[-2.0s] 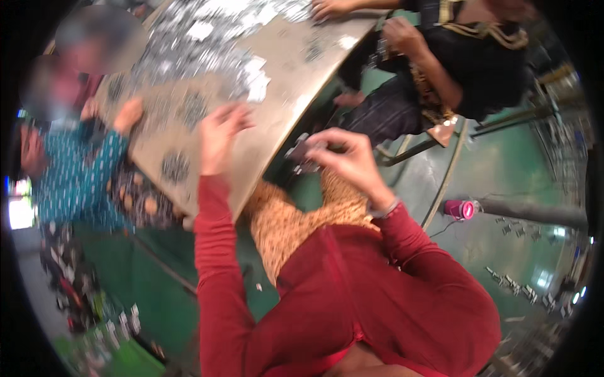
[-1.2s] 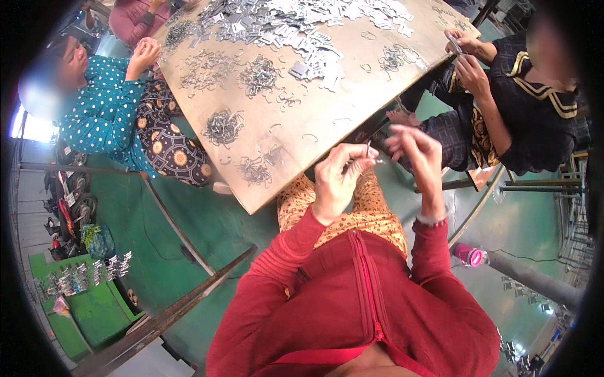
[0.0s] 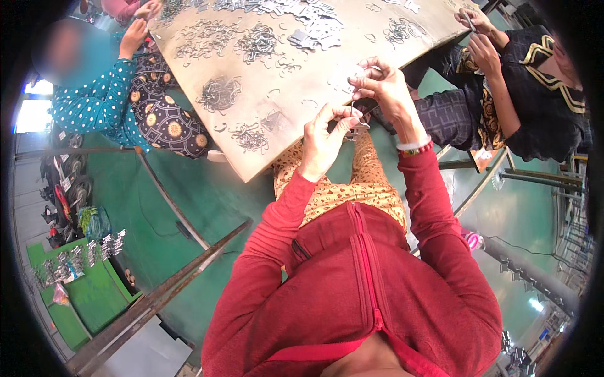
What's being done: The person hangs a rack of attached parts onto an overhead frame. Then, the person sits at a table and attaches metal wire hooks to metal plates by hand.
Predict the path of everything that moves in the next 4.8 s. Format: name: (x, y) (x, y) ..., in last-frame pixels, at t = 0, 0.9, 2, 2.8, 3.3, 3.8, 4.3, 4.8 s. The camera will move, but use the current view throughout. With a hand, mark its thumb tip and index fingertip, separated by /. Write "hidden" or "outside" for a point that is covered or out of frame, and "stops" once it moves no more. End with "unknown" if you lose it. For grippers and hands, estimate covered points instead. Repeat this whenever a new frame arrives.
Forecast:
chain of hooked metal plates: (355, 127) (357, 116) (357, 120) (357, 146) (355, 129) (367, 129) stops
notched metal plate: (344, 82) (353, 90) (360, 101) (362, 116) (363, 115) hidden hidden hidden
left hand: (354, 119)/(350, 116) (358, 121)/(352, 119) (280, 58)/(275, 60) (350, 101)/(351, 96) (351, 104)/(350, 105) (361, 133)/(357, 128) (362, 134)/(355, 131) (362, 133)/(359, 127)
right hand: (353, 80)/(358, 68) (365, 90)/(363, 76) (370, 111)/(375, 98) (371, 124)/(378, 111) (370, 125)/(373, 115) (332, 44)/(321, 31) (337, 49)/(332, 44) (344, 66)/(332, 52)

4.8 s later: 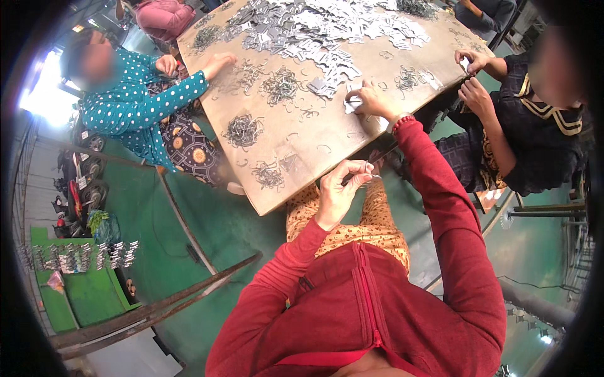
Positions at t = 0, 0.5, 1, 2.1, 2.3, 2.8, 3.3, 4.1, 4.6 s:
chain of hooked metal plates: (373, 176) (375, 171) (374, 173) (353, 173) (359, 181) (363, 186) (365, 175) (369, 163) (365, 179)
notched metal plate: (352, 104) (364, 127) (372, 144) (363, 161) (365, 166) (371, 162) (374, 159) hidden hidden
notched metal plate: hidden (354, 91) (354, 91) (354, 91) (354, 91) (354, 91) (354, 91) (354, 104) (362, 135)
left hand: (368, 176)/(365, 171) (372, 170)/(369, 165) (374, 173)/(371, 168) (301, 91)/(299, 88) (301, 94)/(301, 88) (362, 151)/(364, 149) (367, 158)/(368, 156) (363, 166)/(362, 160) (370, 169)/(369, 167)
right hand: (358, 112)/(347, 99) (372, 125)/(371, 121) (379, 146)/(383, 143) (371, 169)/(378, 161) (375, 170)/(382, 164) (377, 171)/(384, 165) (382, 181)/(381, 173) (365, 103)/(364, 99) (378, 143)/(382, 133)

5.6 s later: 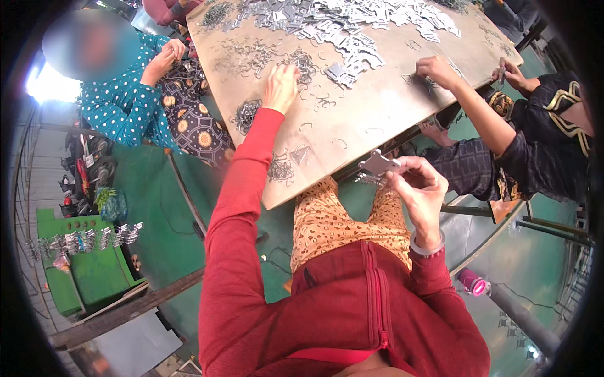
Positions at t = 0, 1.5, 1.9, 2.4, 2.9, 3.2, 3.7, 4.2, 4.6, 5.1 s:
chain of hooked metal plates: (369, 180) (394, 179) (394, 172) (392, 177) (388, 178) (391, 187) (369, 184) (373, 170) (375, 178) (369, 198)
notched metal plate: hidden hidden hidden (373, 81) (394, 120) (406, 138) (395, 164) (384, 165) (388, 175) (379, 188)
left hand: (297, 76)/(296, 71) (387, 177)/(383, 170) (391, 178)/(384, 172) (386, 177)/(383, 173) (382, 174)/(381, 170) (389, 172)/(390, 168) (350, 148)/(343, 129) (312, 52)/(311, 49) (304, 77)/(306, 74) (297, 58)/(298, 56)
right hand: (391, 175)/(395, 162) (378, 80)/(376, 73) (337, 76)/(334, 57) (378, 81)/(376, 50) (405, 123)/(404, 99) (415, 144)/(418, 114) (410, 166)/(411, 139) (399, 169)/(396, 152) (404, 178)/(401, 161) (396, 188)/(392, 173)

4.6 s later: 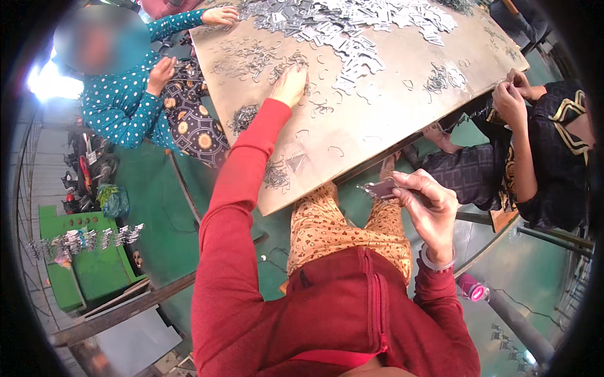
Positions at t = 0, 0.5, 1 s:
chain of hooked metal plates: (369, 191) (361, 212) (362, 194)
notched metal plate: (382, 188) (372, 202) (373, 194)
left hand: (304, 81)/(305, 78) (295, 63)/(296, 60) (304, 64)/(298, 62)
right hand: (399, 192)/(396, 176) (390, 202)/(386, 187) (387, 195)/(382, 177)

